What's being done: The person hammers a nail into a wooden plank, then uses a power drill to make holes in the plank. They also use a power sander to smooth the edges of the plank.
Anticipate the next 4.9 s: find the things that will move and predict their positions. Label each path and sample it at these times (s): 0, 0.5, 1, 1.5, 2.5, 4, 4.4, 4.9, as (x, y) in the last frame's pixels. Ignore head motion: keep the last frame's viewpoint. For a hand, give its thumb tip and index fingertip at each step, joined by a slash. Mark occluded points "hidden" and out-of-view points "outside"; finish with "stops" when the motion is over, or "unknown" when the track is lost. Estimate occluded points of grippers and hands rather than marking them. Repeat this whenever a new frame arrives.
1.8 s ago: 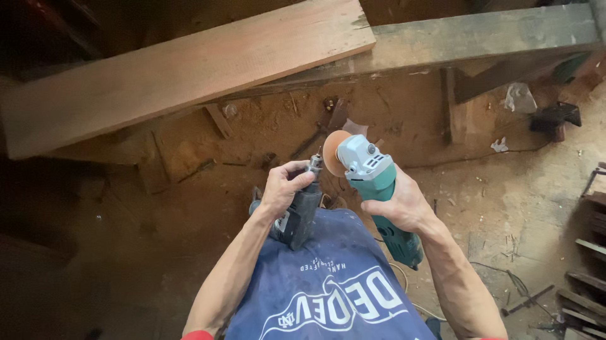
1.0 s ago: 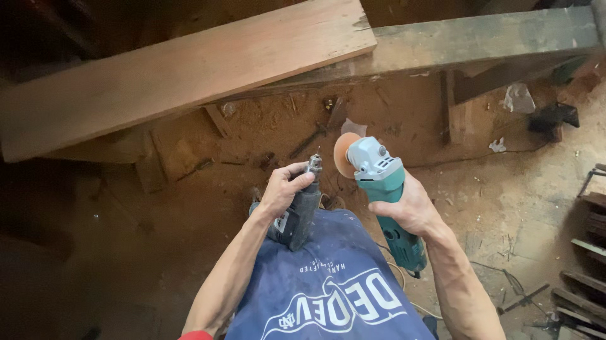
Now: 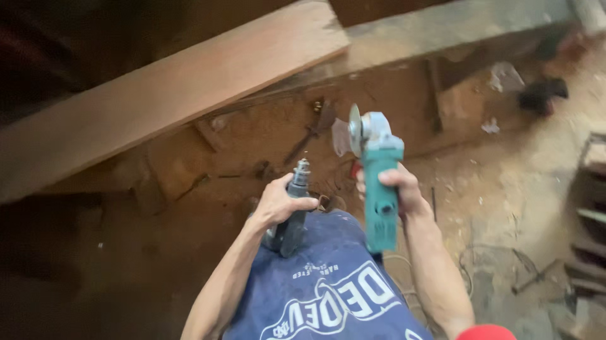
gray power drill: (291, 219) (304, 208) (296, 203) (296, 216) (405, 205) (385, 193) (415, 157) (409, 155)
teal angle grinder: (381, 179) (376, 127) (379, 142) (373, 152) (409, 185) (422, 196) stops
reddish wooden plank: (175, 96) (175, 96) (175, 96) (175, 96) (175, 96) (175, 96) (175, 96) (310, 153)
left hand: (315, 204)/(302, 190) (328, 177)/(306, 180) (331, 180)/(298, 174) (327, 185)/(300, 177) (414, 196)/(401, 193) (359, 153)/(376, 160) (339, 134)/(336, 134) (318, 138)/(301, 127)
right hand: (383, 178)/(362, 165) (396, 115)/(378, 110) (390, 133)/(385, 128) (383, 140)/(381, 138) (401, 193)/(420, 188) (380, 226)/(385, 214) (414, 192)/(409, 171) (404, 186)/(403, 172)

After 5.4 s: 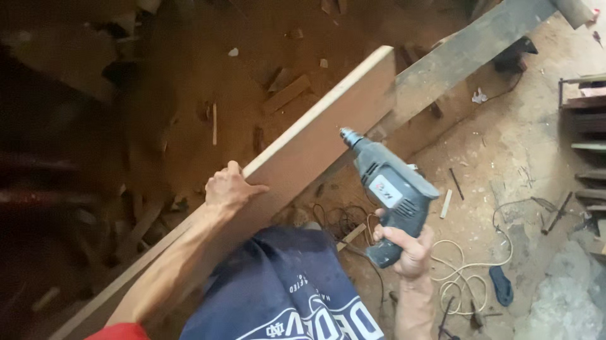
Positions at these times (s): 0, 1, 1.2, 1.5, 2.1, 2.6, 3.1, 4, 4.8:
gray power drill: (391, 187) (299, 172) (243, 173) (239, 158) (237, 154) (236, 155) (215, 135) (213, 136) (268, 154)
reddish wooden plank: (256, 194) (204, 190) (160, 196) (139, 199) (134, 201) (138, 200) (151, 194) (114, 204) (60, 188)
left hand: (267, 189)/(237, 178) (185, 192)/(155, 192) (188, 184)/(160, 183) (192, 186)/(167, 181) (199, 186)/(176, 178) (194, 183)/(176, 179) (191, 167)/(190, 172) (187, 170)/(186, 173) (183, 162)/(180, 166)
right hand: (389, 229)/(390, 205) (333, 216)/(326, 190) (273, 212)/(267, 185) (265, 192)/(271, 175) (265, 187)/(269, 169) (263, 188)/(267, 168) (261, 154)/(258, 140) (251, 152)/(249, 132) (293, 182)/(286, 146)

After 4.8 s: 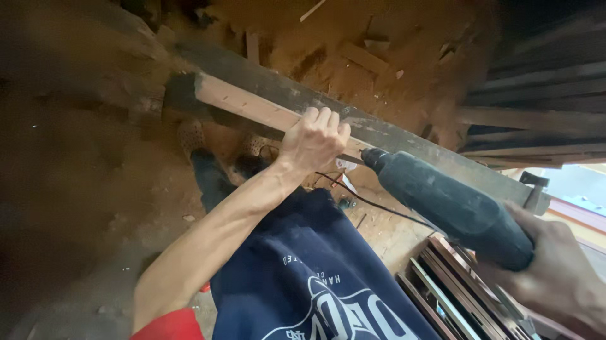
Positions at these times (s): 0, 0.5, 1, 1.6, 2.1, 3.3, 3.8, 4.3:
gray power drill: (447, 206) (440, 213) (445, 222) (437, 174) (533, 209) (555, 225) (543, 205) (536, 186)
reddish wooden plank: (352, 149) (346, 137) (350, 125) (345, 141) (375, 154) (294, 160) (272, 150) (256, 146)
left hand: (332, 131)/(328, 133) (331, 132)/(324, 135) (333, 125)/(324, 130) (323, 124)/(321, 126) (315, 130)/(312, 129) (352, 168)/(341, 151) (341, 152)/(335, 144) (340, 156)/(337, 144)
right hand: (478, 263)/(474, 216) (470, 268)/(465, 211) (481, 260)/(478, 214) (472, 237)/(460, 189) (540, 274)/(534, 255) (553, 263)/(555, 242) (551, 249)/(551, 226) (542, 229)/(544, 212)

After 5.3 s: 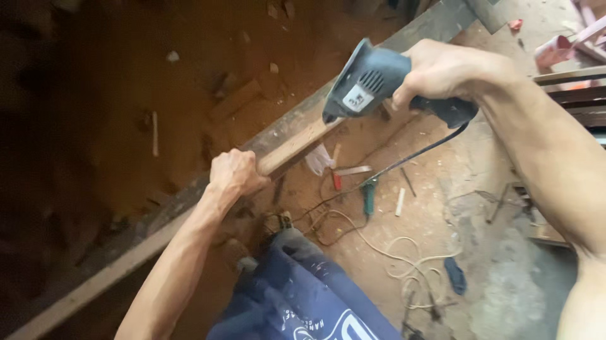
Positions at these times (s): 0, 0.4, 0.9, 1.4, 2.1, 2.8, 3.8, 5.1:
gray power drill: (369, 83) (346, 81) (343, 54) (359, 56) (366, 44) (370, 51) (367, 43) (433, 108)
reddish wooden plank: (194, 217) (225, 188) (268, 85) (268, 85) (268, 85) (268, 85) (268, 85) (217, 145)
left hand: (263, 177)/(247, 168) (272, 173)/(250, 157) (308, 38)/outside (365, 16)/(372, 30) (379, 8)/(379, 19) (382, 15)/(383, 23) (374, 7)/(378, 16) (264, 118)/(231, 115)
right hand: (396, 108)/(395, 102) (372, 113)/(374, 103) (357, 90)/(358, 81) (368, 90)/(369, 78) (363, 71)/(372, 57) (365, 79)/(374, 72) (364, 65)/(377, 49) (446, 138)/(438, 122)

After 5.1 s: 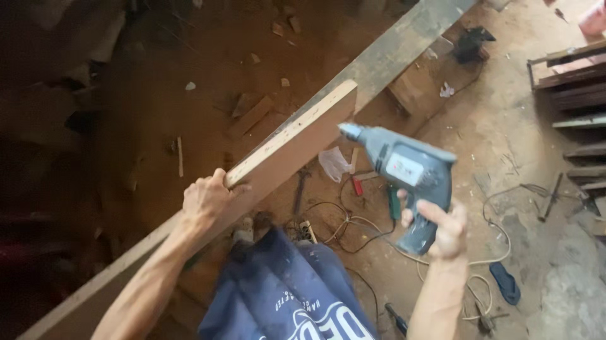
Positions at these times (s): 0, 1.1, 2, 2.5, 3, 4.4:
gray power drill: (407, 170) (379, 216) (361, 145) (318, 142) (270, 144) (238, 128)
reddish wooden plank: (204, 227) (231, 192) (198, 225) (191, 245) (180, 251) (232, 184)
left hand: (251, 188)/(222, 186) (244, 214)/(254, 192) (190, 237)/(191, 217) (225, 215)/(203, 215) (222, 213)/(204, 207) (230, 93)/(245, 97)
right hand: (422, 203)/(416, 182) (394, 241)/(381, 230) (387, 179)/(379, 161) (343, 169)/(338, 150) (291, 165)/(288, 147) (233, 156)/(240, 152)

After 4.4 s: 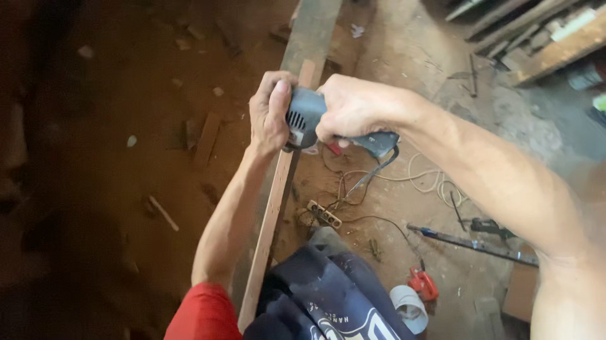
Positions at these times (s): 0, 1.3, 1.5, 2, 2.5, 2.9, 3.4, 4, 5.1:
gray power drill: (307, 115) (277, 117) (282, 121) (286, 124) (288, 127) (290, 125) (287, 128) (284, 120) (201, 173)
reddish wooden plank: (276, 194) (276, 194) (276, 194) (276, 194) (276, 194) (276, 194) (276, 194) (276, 194) (214, 179)
left hand: (283, 84)/(293, 85) (267, 82)/(278, 87) (272, 86)/(282, 91) (277, 91)/(286, 96) (279, 93)/(287, 97) (278, 92)/(289, 95) (276, 95)/(284, 95) (268, 99)/(278, 84) (174, 190)/(174, 171)
right hand: (322, 140)/(322, 136) (282, 150)/(289, 131) (285, 152)/(294, 133) (294, 157)/(299, 132) (297, 158)/(300, 135) (298, 157)/(302, 132) (296, 163)/(303, 135) (284, 156)/(288, 137) (211, 211)/(219, 167)

